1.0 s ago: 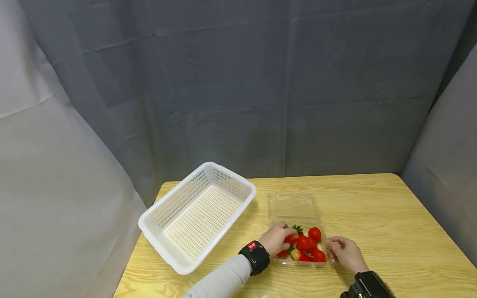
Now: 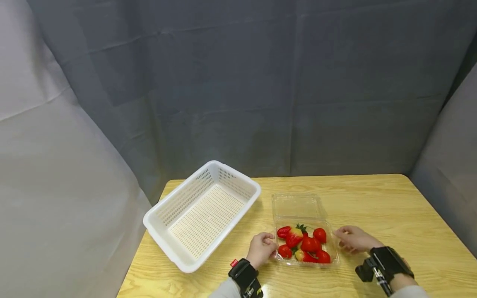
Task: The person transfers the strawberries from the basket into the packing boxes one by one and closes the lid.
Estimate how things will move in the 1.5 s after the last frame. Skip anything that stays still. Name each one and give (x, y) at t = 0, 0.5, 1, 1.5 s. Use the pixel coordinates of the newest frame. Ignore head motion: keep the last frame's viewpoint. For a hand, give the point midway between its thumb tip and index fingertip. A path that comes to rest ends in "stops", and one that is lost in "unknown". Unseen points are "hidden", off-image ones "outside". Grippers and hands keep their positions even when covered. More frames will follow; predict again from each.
right hand: (338, 228) (326, 190) (325, 186) unknown

